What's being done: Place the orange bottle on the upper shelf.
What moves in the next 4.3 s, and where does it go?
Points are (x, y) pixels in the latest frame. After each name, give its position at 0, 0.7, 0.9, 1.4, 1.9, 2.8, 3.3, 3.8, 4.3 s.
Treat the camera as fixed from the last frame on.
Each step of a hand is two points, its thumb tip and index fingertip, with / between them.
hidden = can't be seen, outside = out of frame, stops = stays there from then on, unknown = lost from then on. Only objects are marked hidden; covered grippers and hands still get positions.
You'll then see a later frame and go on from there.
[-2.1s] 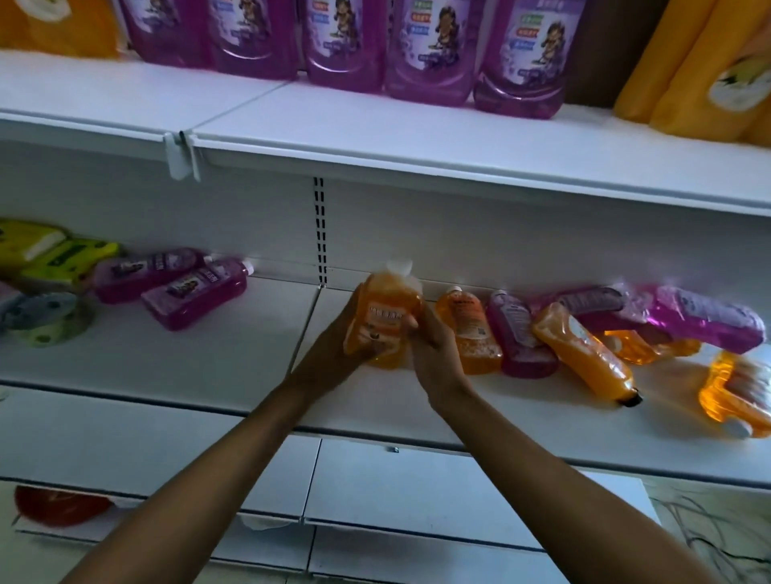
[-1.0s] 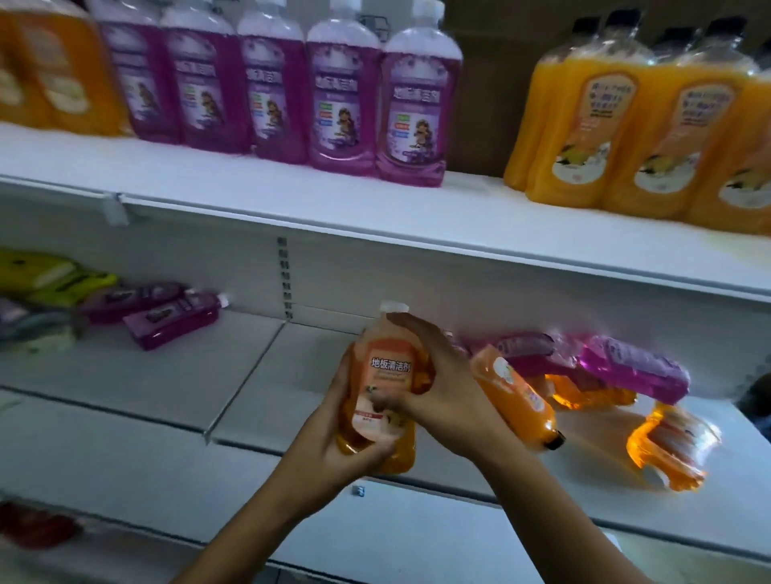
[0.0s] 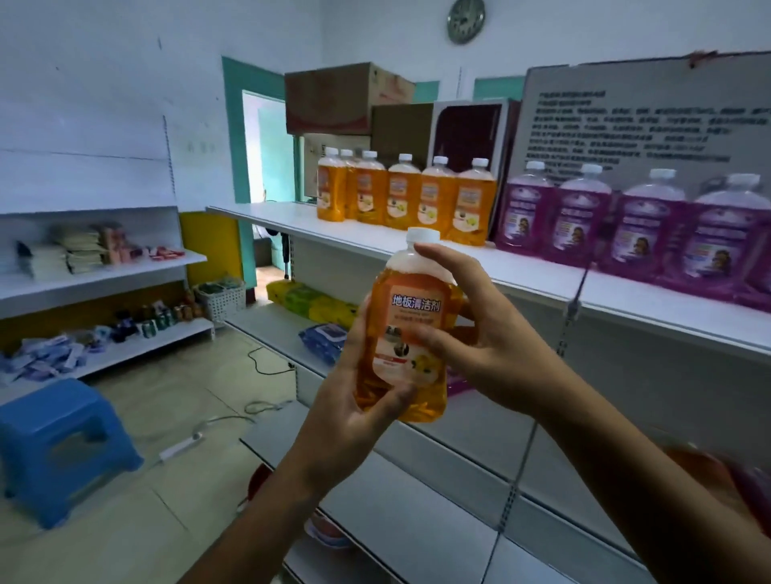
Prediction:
orange bottle with white cap: (410, 329) (348, 196) (346, 190) (346, 195) (349, 194) (348, 190) (347, 190) (347, 190) hidden
left hand: (414, 380)/(373, 300) (348, 231)/(328, 179) (346, 223)/(329, 174) (349, 228)/(343, 183) (342, 227)/(348, 203) (330, 221)/(339, 228) (317, 220)/(325, 216) (328, 322)/(346, 313) (425, 372)/(439, 368)
right hand: (415, 327)/(420, 241) (342, 209)/(348, 145) (338, 199)/(347, 145) (339, 202)/(345, 156) (352, 203)/(348, 156) (360, 204)/(350, 154) (348, 222)/(358, 200) (365, 341)/(371, 321) (478, 419)/(495, 397)

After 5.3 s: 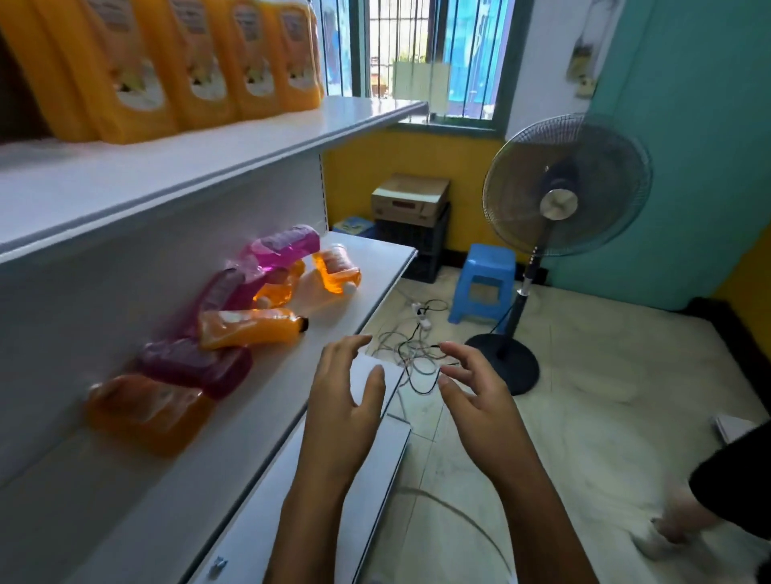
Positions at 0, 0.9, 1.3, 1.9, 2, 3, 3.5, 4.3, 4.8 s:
orange bottle with white cap: (337, 269) (337, 269) (340, 264) (352, 272) (356, 274) (355, 295) (342, 262) (323, 257) (201, 440)
left hand: (378, 362)/(376, 336) (357, 270)/(326, 255) (366, 269)/(323, 254) (332, 286)/(312, 282) (331, 282)/(312, 282) (328, 292)/(314, 275) (372, 254)/(322, 254) (346, 258)/(269, 264) (256, 424)/(120, 480)
right hand: (441, 375)/(435, 342) (387, 278)/(367, 251) (346, 252)/(330, 248) (360, 264)/(363, 250) (368, 267)/(372, 253) (363, 303)/(326, 273) (338, 275)/(308, 242) (330, 256)/(284, 204) (206, 434)/(57, 383)

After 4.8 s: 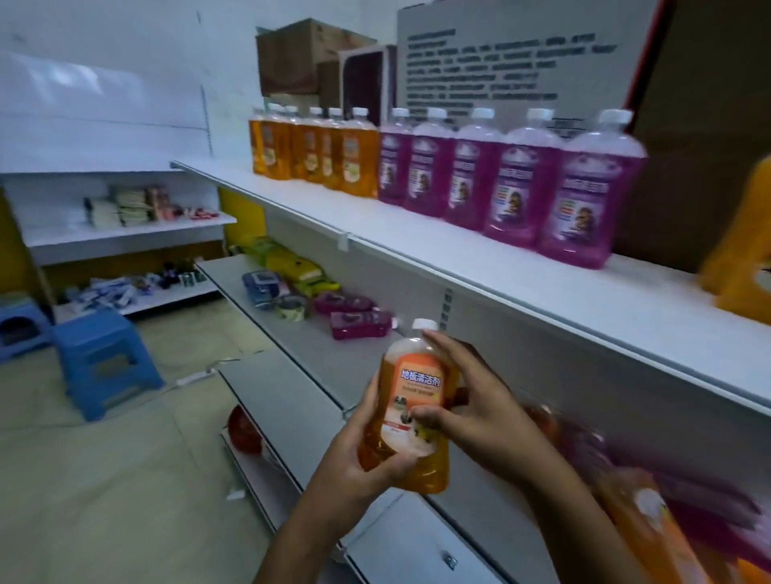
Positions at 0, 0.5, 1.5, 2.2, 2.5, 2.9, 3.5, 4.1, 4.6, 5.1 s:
orange bottle with white cap: (413, 409) (212, 309) (219, 148) (247, 141) (260, 143) (274, 143) (243, 134) hidden hidden hidden
left hand: (422, 445)/(391, 371) (207, 335)/(185, 285) (218, 170)/(201, 131) (256, 176)/(257, 131) (265, 177)/(279, 160) (258, 175)/(273, 174) (235, 158)/(247, 147) (252, 271)/(261, 256) (304, 392)/(334, 374) (461, 456)/(496, 434)
right hand: (412, 407)/(423, 329) (206, 308)/(209, 243) (213, 158)/(209, 104) (259, 158)/(257, 106) (273, 159)/(266, 107) (295, 161)/(286, 111) (251, 166)/(261, 128) (270, 281)/(288, 261) (327, 472)/(350, 454) (470, 568)/(523, 571)

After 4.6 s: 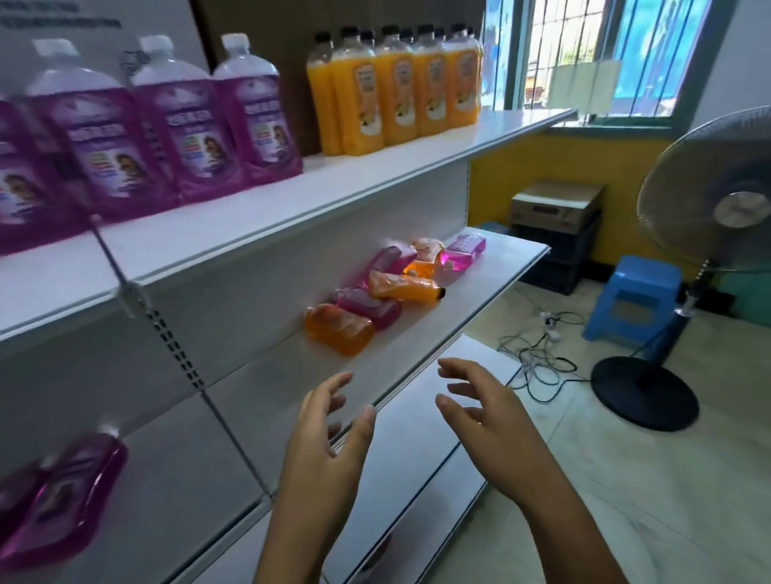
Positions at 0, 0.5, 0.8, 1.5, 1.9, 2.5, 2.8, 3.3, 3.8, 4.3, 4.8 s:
orange bottle with black cap: (406, 288) (406, 288) (406, 288) (412, 285) (430, 283) (460, 269) (468, 274) (491, 262) (541, 224) (574, 148) (583, 75)
left hand: (374, 403)/(356, 369) (409, 314)/(396, 289) (410, 283)/(388, 255) (399, 303)/(390, 270) (422, 300)/(407, 278) (468, 283)/(441, 281) (473, 286)/(448, 287) (488, 272)/(477, 283) (536, 270)/(518, 229) (584, 189)/(552, 142) (586, 120)/(555, 66)
right hand: (440, 393)/(435, 361) (458, 339)/(460, 310) (432, 303)/(439, 278) (425, 300)/(434, 275) (439, 293)/(446, 267) (465, 272)/(463, 231) (465, 268)/(462, 223) (486, 233)/(480, 199) (542, 198)/(549, 169) (588, 123)/(583, 102) (576, 86)/(593, 13)

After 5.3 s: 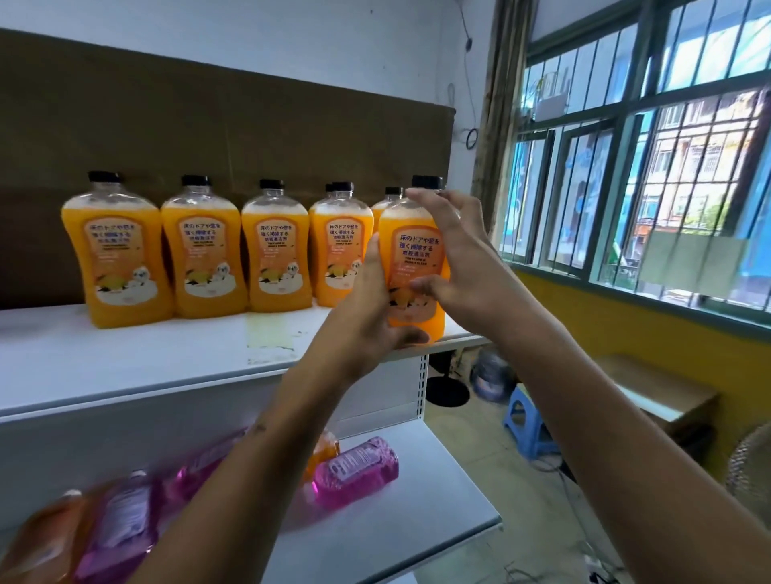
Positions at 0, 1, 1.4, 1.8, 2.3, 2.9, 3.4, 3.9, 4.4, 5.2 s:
orange bottle with black cap: (416, 265) (404, 246) stops
orange bottle with white cap: (48, 542) (48, 542) (48, 542) (48, 542) (48, 542) (45, 557) (41, 560) outside outside hidden
left hand: (450, 308)/(382, 231) (410, 323)/(394, 303) (388, 339)/(368, 291) (209, 530)/(197, 479) outside (86, 575)/(25, 529) (59, 581)/outside outside outside unknown
right hand: (412, 281)/(408, 190) (411, 263)/(391, 197) (394, 294)/(411, 240) (277, 500)/(269, 456) outside/(117, 578) (38, 515)/(61, 473) (10, 539)/(40, 527) outside outside unknown

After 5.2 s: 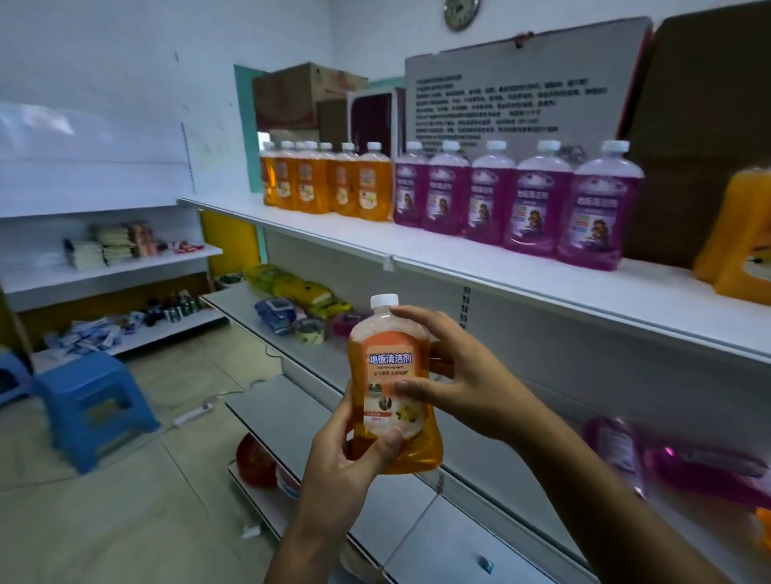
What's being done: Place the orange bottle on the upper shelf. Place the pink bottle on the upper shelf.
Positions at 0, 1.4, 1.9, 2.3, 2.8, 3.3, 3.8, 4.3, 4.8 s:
orange bottle with white cap: (393, 388) (271, 230) (289, 190) (316, 190) (335, 188) (346, 185) (348, 195) (348, 195) hidden
left hand: (398, 426)/(382, 384) (251, 254)/(242, 208) (279, 212)/(272, 176) (300, 212)/(303, 175) (309, 211)/(315, 194) (306, 211)/(312, 211) (294, 206)/(306, 203) (264, 255)/(284, 245) (394, 400)/(417, 389)
right hand: (391, 377)/(393, 305) (248, 238)/(254, 162) (270, 196)/(263, 141) (293, 194)/(285, 143) (317, 193)/(305, 148) (331, 191)/(324, 150) (300, 207)/(309, 174) (331, 295)/(341, 281) (426, 456)/(437, 436)

